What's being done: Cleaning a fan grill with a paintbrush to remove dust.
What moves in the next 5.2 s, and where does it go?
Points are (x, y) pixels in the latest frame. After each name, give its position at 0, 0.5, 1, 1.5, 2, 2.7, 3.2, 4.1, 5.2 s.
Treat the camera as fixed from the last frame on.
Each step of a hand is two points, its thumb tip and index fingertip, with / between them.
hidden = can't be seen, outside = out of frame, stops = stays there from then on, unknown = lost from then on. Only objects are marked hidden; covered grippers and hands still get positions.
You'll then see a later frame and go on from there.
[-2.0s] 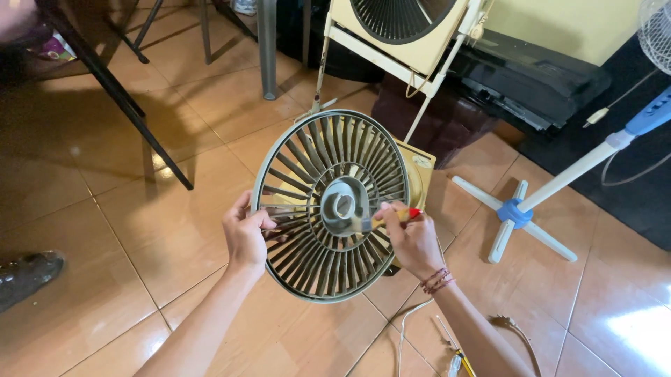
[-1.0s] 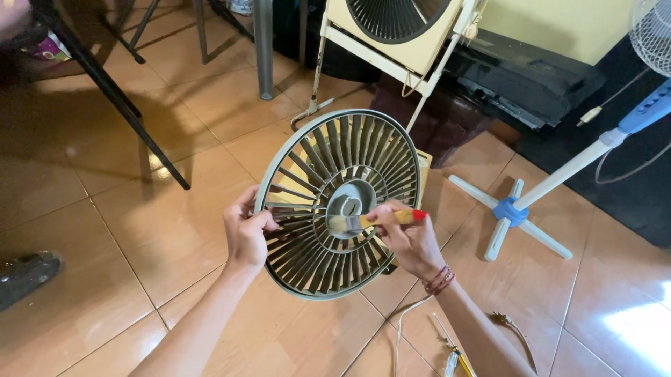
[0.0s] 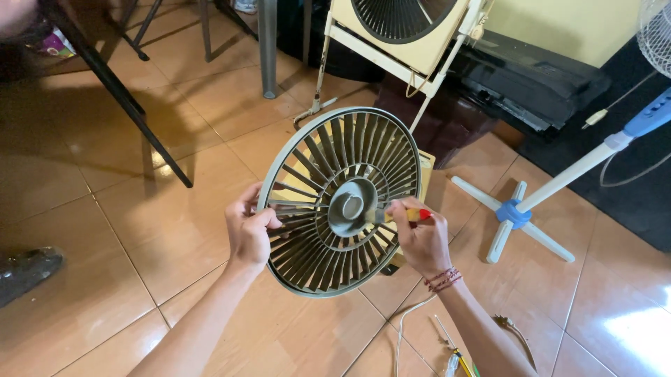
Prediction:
round plastic fan grill: (340, 202) (335, 206) (335, 198) (331, 199) (336, 203) (334, 199) (340, 205) (338, 206) (316, 149)
red-tipped wooden paintbrush: (396, 216) (391, 222) (387, 212) (392, 221) (389, 213) (393, 209) (387, 204) (392, 212) (364, 226)
left hand: (278, 221)/(282, 185) (279, 224)/(280, 188) (279, 219)/(280, 183) (277, 221)/(278, 187) (277, 219)/(279, 189) (271, 219)/(270, 190) (280, 218)/(281, 187) (276, 221)/(277, 190) (248, 196)/(241, 170)
right hand: (393, 203)/(387, 217) (399, 200)/(385, 216) (387, 203)/(379, 214) (395, 205)/(385, 223) (392, 202)/(382, 214) (400, 198)/(385, 206) (385, 198)/(373, 196) (401, 198)/(381, 210) (365, 220)/(349, 228)

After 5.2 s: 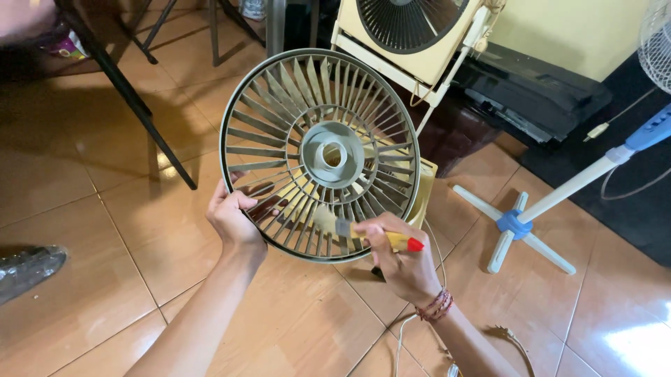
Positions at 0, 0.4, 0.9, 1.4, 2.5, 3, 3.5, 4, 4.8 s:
round plastic fan grill: (322, 156) (330, 165) (344, 179) (328, 158) (335, 172) (350, 196) (345, 201) (338, 197) (373, 220)
red-tipped wooden paintbrush: (368, 232) (376, 231) (386, 232) (393, 244) (440, 200) (436, 195) (421, 210) (407, 216) (397, 250)
left hand: (254, 200)/(247, 174) (271, 203)/(265, 165) (279, 206)/(279, 169) (252, 193)/(249, 163) (259, 200)/(256, 171) (273, 210)/(276, 178) (276, 213)/(277, 181) (277, 212)/(277, 182) (327, 248)/(340, 219)
right hand: (370, 226)/(354, 234) (375, 218)/(362, 232) (387, 219)/(373, 231) (391, 223)/(383, 246) (451, 183)/(433, 189) (432, 189)/(427, 194) (424, 201)/(409, 210) (403, 209)/(403, 222) (444, 183)/(407, 221)

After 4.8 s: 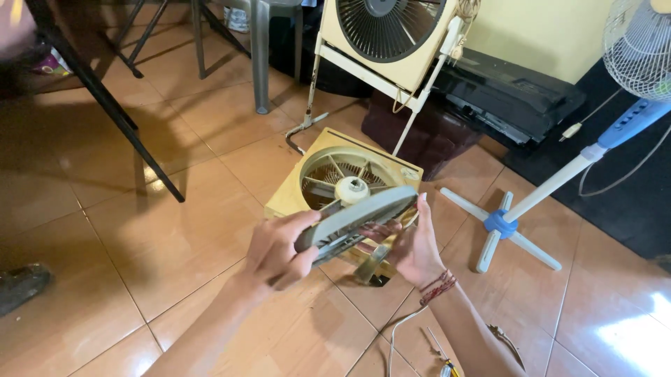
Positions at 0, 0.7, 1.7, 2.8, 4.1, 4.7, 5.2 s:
round plastic fan grill: (356, 223) (375, 195) (292, 159) (313, 141) (330, 148) (347, 155) (353, 166)
red-tipped wooden paintbrush: (381, 251) (447, 233) (442, 205) (399, 194) (371, 198) (367, 188) (374, 181)
left hand: (312, 252)/(324, 223) (300, 237)/(281, 173) (235, 191)/(224, 182) (246, 173)/(239, 145) (279, 176)/(273, 148) (290, 177)/(287, 165) (289, 190)/(289, 176)
right hand: (422, 185)/(390, 223) (458, 190)/(439, 186) (459, 188)/(443, 205) (416, 182)/(394, 187) (374, 190)/(361, 196) (366, 183)/(358, 183) (371, 182)/(367, 177)

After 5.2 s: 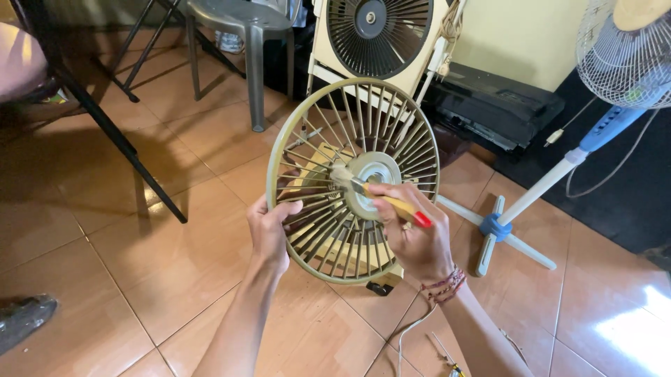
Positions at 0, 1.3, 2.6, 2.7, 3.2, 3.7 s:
round plastic fan grill: (356, 181) (355, 181) (328, 167) (321, 162) (309, 150) (340, 151)
red-tipped wooden paintbrush: (382, 197) (447, 172) (431, 169) (444, 171) (439, 208) (432, 228)
left hand: (297, 207)/(296, 194) (283, 207)/(281, 181) (268, 196)/(257, 175) (261, 192)/(251, 177) (252, 195)/(241, 191) (273, 175)/(268, 160)
right hand: (380, 198)/(375, 193) (446, 165)/(438, 167) (435, 166)/(421, 167) (458, 164)/(437, 171) (439, 171)/(427, 183) (409, 195)/(416, 200)

